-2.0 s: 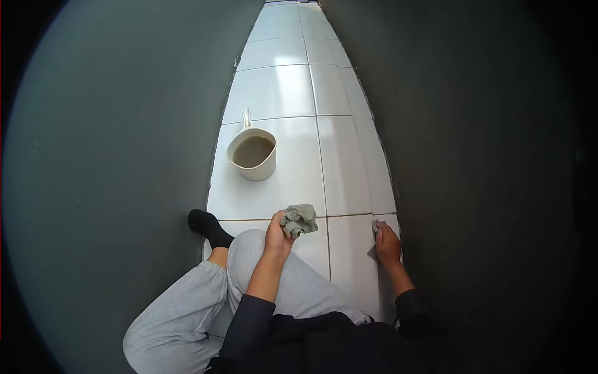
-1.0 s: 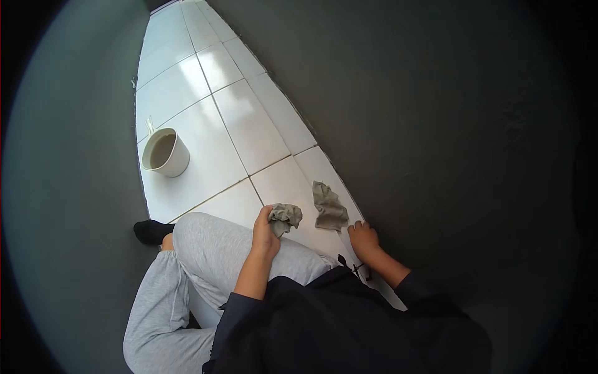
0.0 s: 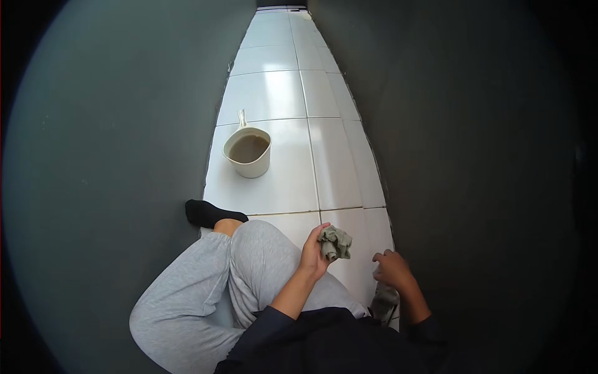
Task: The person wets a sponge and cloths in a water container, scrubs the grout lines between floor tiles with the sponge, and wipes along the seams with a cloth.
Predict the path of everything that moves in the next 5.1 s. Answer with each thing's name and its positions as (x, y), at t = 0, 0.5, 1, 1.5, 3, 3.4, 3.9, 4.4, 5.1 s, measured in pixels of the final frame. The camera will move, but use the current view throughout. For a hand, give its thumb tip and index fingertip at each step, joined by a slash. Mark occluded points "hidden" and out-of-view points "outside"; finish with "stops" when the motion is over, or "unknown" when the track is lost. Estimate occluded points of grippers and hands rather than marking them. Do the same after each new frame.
white plastic water dipper: (248, 151) (248, 151) (250, 151) (260, 172) stops
crumpled gray-green cloth: (335, 243) (267, 209) (265, 206) (268, 206) (260, 172) (258, 171) (261, 169) (261, 169) (256, 164)
left hand: (321, 227)/(331, 223) (259, 208)/(252, 200) (250, 205)/(249, 203) (251, 202)/(252, 205) (253, 175)/(254, 166) (258, 182)/(259, 170) (256, 175)/(256, 169) (262, 175)/(258, 160) (260, 176)/(258, 169)
right hand: (378, 271)/(376, 260) (266, 183)/(260, 162) (252, 168)/(257, 165) (267, 199)/(271, 193) (264, 170)/(261, 160) (264, 170)/(262, 163) (265, 167)/(263, 161) (265, 165)/(263, 158) (265, 161)/(265, 151)

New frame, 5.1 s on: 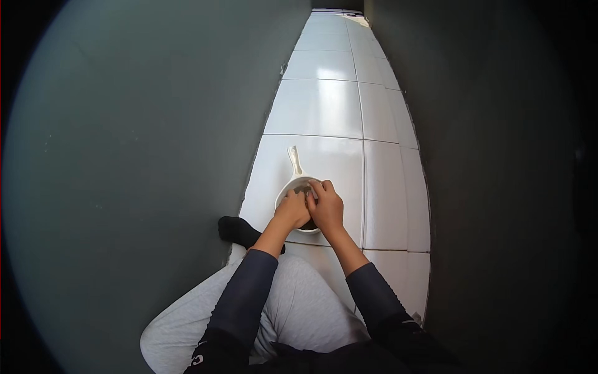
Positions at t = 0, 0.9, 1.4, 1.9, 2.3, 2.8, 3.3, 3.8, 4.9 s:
crumpled gray-green cloth: (301, 191) (301, 190) (306, 190) (301, 191) (300, 191) (306, 196) (304, 198) hidden (318, 201)
left hand: (304, 205)/(302, 196) (308, 203)/(310, 200) (308, 194)/(305, 183) (311, 207)/(307, 202) (309, 205)/(311, 200) (309, 191)/(304, 196) (310, 188)/(307, 199) (309, 187)/(305, 198) (322, 210)/(318, 182)
right hand: (311, 193)/(312, 182) (311, 192)/(312, 182) (312, 191)/(313, 181) (312, 191)/(313, 181) (313, 191)/(314, 181) (316, 188)/(317, 179) (316, 188)/(317, 180) (310, 191)/(310, 181) (404, 323)/(413, 308)

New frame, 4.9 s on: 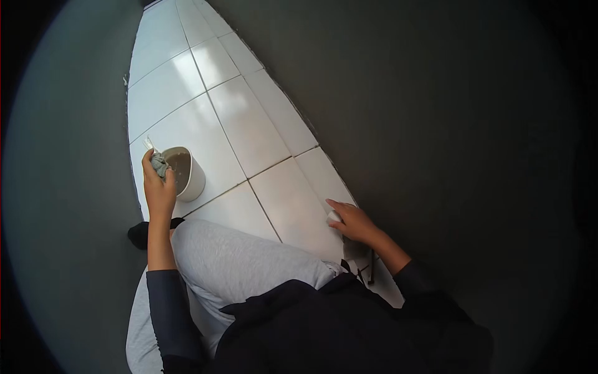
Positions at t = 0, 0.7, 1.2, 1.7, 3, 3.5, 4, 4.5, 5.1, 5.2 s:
crumpled gray-green cloth: (160, 165) (210, 201) (217, 201) (222, 194) (214, 195) (240, 198) (236, 197) (236, 194) stops
flat gray cloth: (354, 248) (359, 234) (253, 163) (130, 148) (154, 146) stops
small white sponge: (334, 217) (334, 217) (334, 217) (334, 217) (334, 217) (305, 181) (161, 177) stops
left hand: (167, 170)/(152, 150) (214, 197)/(202, 179) (223, 199)/(214, 183) (227, 196)/(219, 181) (207, 192)/(205, 181) (229, 192)/(231, 183) (224, 187)/(231, 186) stops
right hand: (331, 222)/(330, 204) (366, 226)/(368, 228) (239, 145)/(251, 147) (127, 132)/(130, 128) (320, 205)/(322, 183) (307, 191)/(310, 175) (170, 182)/(160, 179) (176, 184)/(167, 179) (175, 179)/(161, 174) (177, 177)/(165, 176)

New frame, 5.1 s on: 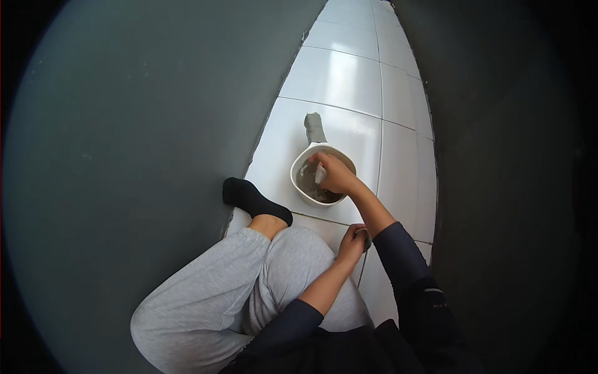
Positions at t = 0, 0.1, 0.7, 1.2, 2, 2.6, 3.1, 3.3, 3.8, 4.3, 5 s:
crumpled gray-green cloth: (365, 239) (365, 239) (366, 238) (365, 240) (366, 242) (367, 242) (369, 244) (367, 244) (366, 243) (366, 244) (387, 261)
small white sponge: (320, 174) (317, 172) (320, 166) (384, 191) (389, 227) (400, 229) (399, 228) (385, 225) (395, 227) (400, 229) (392, 232)
left hand: (363, 228)/(367, 227) (361, 228)/(366, 227) (363, 228)/(367, 227) (364, 230)/(366, 229) (370, 235)/(368, 233) (368, 234)/(369, 234) (371, 236)/(371, 235) (369, 236)/(369, 236) (367, 235)/(368, 235) (367, 235)/(368, 236) (392, 253)/(392, 254)
right hand: (321, 181)/(311, 163) (323, 180)/(312, 168) (326, 172)/(317, 161) (384, 194)/(384, 179) (387, 231)/(389, 222) (395, 233)/(395, 224) (397, 233)/(399, 224) (385, 229)/(386, 220) (393, 231)/(394, 221) (395, 234)/(396, 224) (392, 237)/(392, 226)

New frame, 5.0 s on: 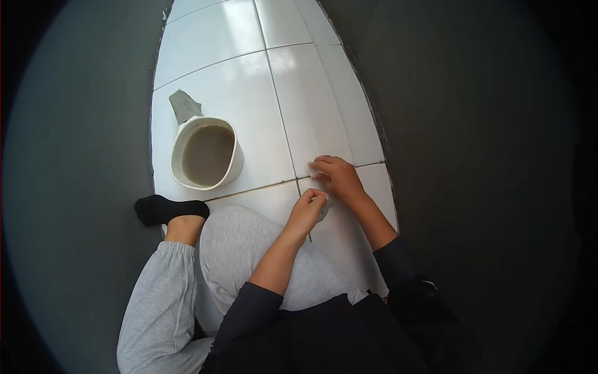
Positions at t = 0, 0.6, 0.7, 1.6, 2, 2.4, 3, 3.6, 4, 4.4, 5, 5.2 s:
crumpled gray-green cloth: (323, 208) (313, 203) (321, 202) (322, 201) (322, 201) (322, 200) (313, 200) (318, 200) (315, 201) (306, 201) (283, 189) (283, 189)
small white sponge: (315, 170) (350, 158) (340, 160) (324, 163) (328, 163) (328, 164) (330, 165) (352, 161) (353, 161) (326, 166) (329, 166) (290, 174)
left hand: (324, 196)/(327, 196) (311, 192)/(316, 194) (317, 192)/(322, 194) (319, 191)/(323, 196) (319, 191)/(323, 193) (318, 191)/(322, 194) (309, 190)/(314, 193) (314, 191)/(318, 194) (310, 191)/(314, 194) (303, 191)/(306, 195) (271, 180)/(276, 181) (271, 182)/(275, 180)
right hand: (321, 175)/(313, 163) (349, 165)/(342, 152) (345, 167)/(337, 155) (333, 167)/(321, 156) (333, 169)/(326, 156) (336, 169)/(329, 156) (334, 171)/(327, 159) (355, 166)/(348, 155) (349, 166)/(345, 154) (333, 170)/(325, 159) (333, 171)/(328, 159) (297, 179)/(289, 169)

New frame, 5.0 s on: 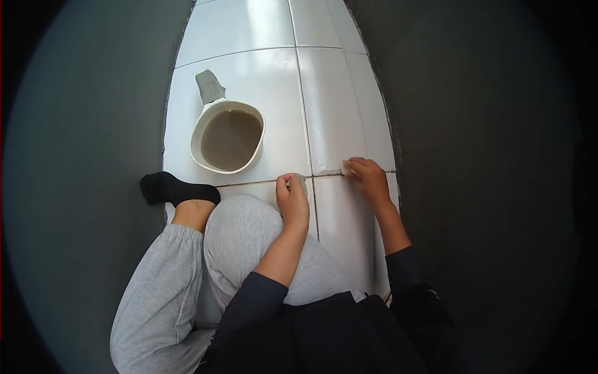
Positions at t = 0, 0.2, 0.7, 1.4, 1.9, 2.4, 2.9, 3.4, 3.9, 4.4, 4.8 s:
small white sponge: (347, 169) (310, 172) (318, 172) (351, 170) (346, 172) (355, 168) (364, 169) (357, 170) (359, 168) (355, 170) (332, 181)
left hand: (292, 175)/(295, 176) (292, 177)/(295, 175) (292, 174)/(296, 176) (301, 175)/(305, 176) stops
right hand: (350, 175)/(347, 162) (316, 177)/(310, 167) (325, 177)/(319, 167) (353, 175)/(351, 164) (349, 177)/(347, 167) (357, 173)/(356, 162) (367, 173)/(364, 163) (359, 175)/(356, 165) (364, 167)/(362, 156) (354, 176)/(357, 161) (336, 187)/(332, 178)

